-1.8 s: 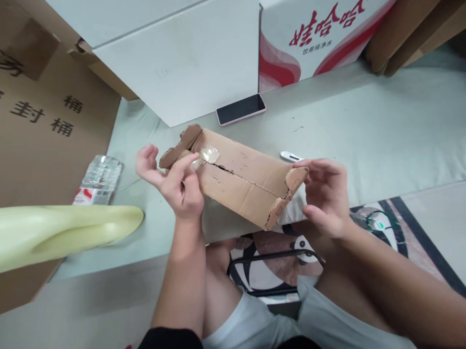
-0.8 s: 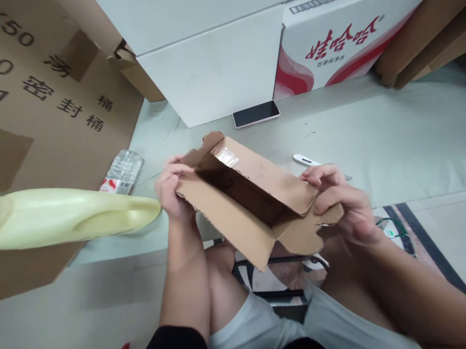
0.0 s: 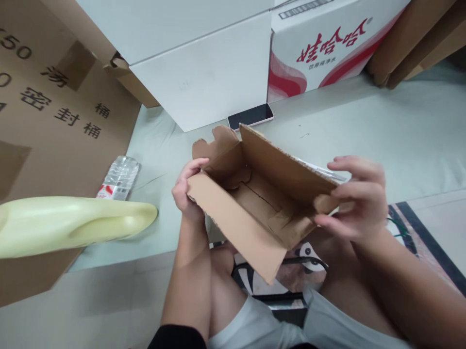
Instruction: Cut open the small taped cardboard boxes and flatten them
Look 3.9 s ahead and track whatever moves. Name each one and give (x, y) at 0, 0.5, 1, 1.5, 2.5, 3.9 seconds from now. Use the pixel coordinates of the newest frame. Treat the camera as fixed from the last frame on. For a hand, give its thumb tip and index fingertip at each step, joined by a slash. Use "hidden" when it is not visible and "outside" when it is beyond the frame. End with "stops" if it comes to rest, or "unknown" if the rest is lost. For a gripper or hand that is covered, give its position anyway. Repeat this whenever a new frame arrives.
small brown cardboard box: (258, 194) (259, 191) (263, 196) (251, 146) (257, 169) (262, 169)
white utility knife: (324, 173) (324, 173) (324, 173) (324, 173) (311, 168) (415, 211)
left hand: (180, 176)/(206, 162) (190, 178)/(204, 162) (216, 177)/(223, 165) (210, 169)/(228, 180) (237, 185)/(242, 163) (238, 191)/(240, 157)
right hand: (307, 217)/(324, 201) (311, 188)/(305, 178) (308, 206)/(292, 192) (293, 223)/(269, 190) (313, 170)/(311, 168) (363, 186)/(340, 182)

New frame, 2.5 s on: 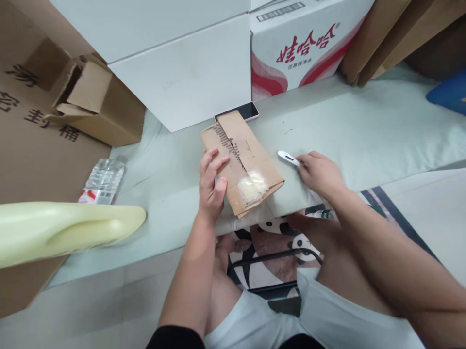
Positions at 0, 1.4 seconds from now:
white utility knife: (295, 162) (375, 187)
right hand: (297, 163)/(294, 162) (334, 170)/(316, 169)

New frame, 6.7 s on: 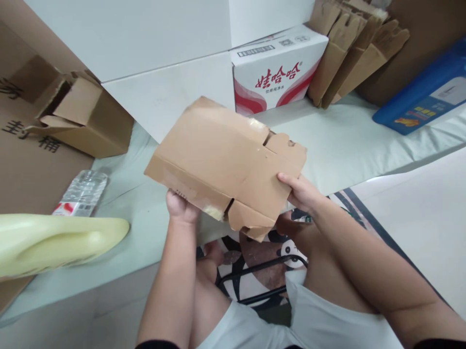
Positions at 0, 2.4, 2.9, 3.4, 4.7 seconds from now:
small brown cardboard box: (227, 163) hidden (347, 34) stops
small brown cardboard box: (87, 118) (87, 118) (87, 118) (87, 118) (130, 149)
left hand: (174, 173)/(183, 162) (182, 167)/(190, 161) (189, 162)/(198, 162) (168, 175)/(178, 175) (98, 218)/(92, 230)

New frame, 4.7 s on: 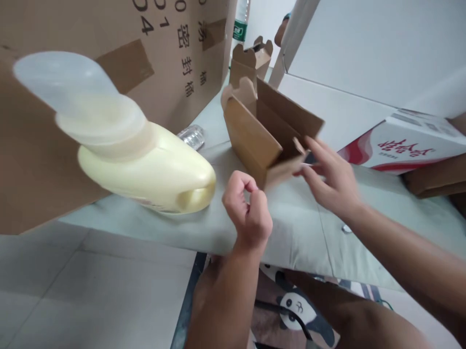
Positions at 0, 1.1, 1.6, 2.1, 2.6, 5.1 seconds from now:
small brown cardboard box: (268, 131) (331, 206) (338, 214) (324, 168) (365, 199) (335, 200)
white utility knife: (347, 229) (347, 229) (347, 229) (347, 229) (347, 229) (455, 280)
left hand: (259, 187)/(254, 196) (342, 182)/(341, 169) (353, 196)/(340, 186) (308, 172)/(301, 180) (353, 203)/(335, 175) (355, 213)/(353, 201)
right hand: (300, 165)/(297, 134) (402, 246)/(427, 235) (427, 261)/(390, 225) (416, 269)/(372, 222) (405, 257)/(387, 235) outside

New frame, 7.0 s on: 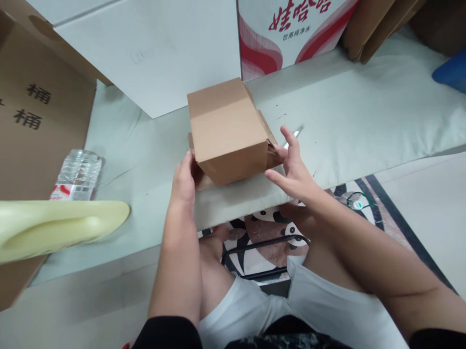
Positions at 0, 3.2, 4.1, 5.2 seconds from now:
small brown cardboard box: (229, 131) (268, 192) outside outside
left hand: (194, 150)/(203, 154) (207, 164)/(211, 162) (199, 153)/(199, 153) (187, 145)/(197, 152)
right hand: (264, 173)/(279, 123) (286, 139)/(287, 147) outside outside

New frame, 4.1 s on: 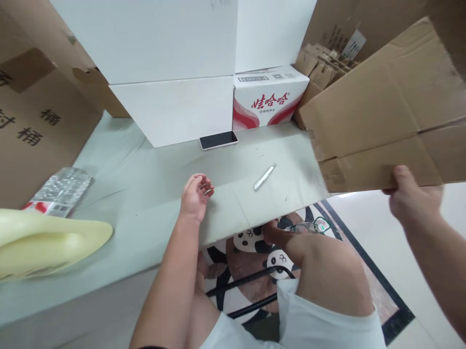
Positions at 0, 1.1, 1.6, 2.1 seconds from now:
small brown cardboard box: (386, 121) (348, 67) (323, 94) (320, 82)
left hand: (203, 177)/(202, 178) (196, 170)/(201, 177) (189, 171)/(195, 177) (173, 174)/(184, 180)
right hand: (381, 163)/(401, 166) (340, 101)/(350, 95) (319, 105)/(333, 90) (277, 112)/(273, 105)

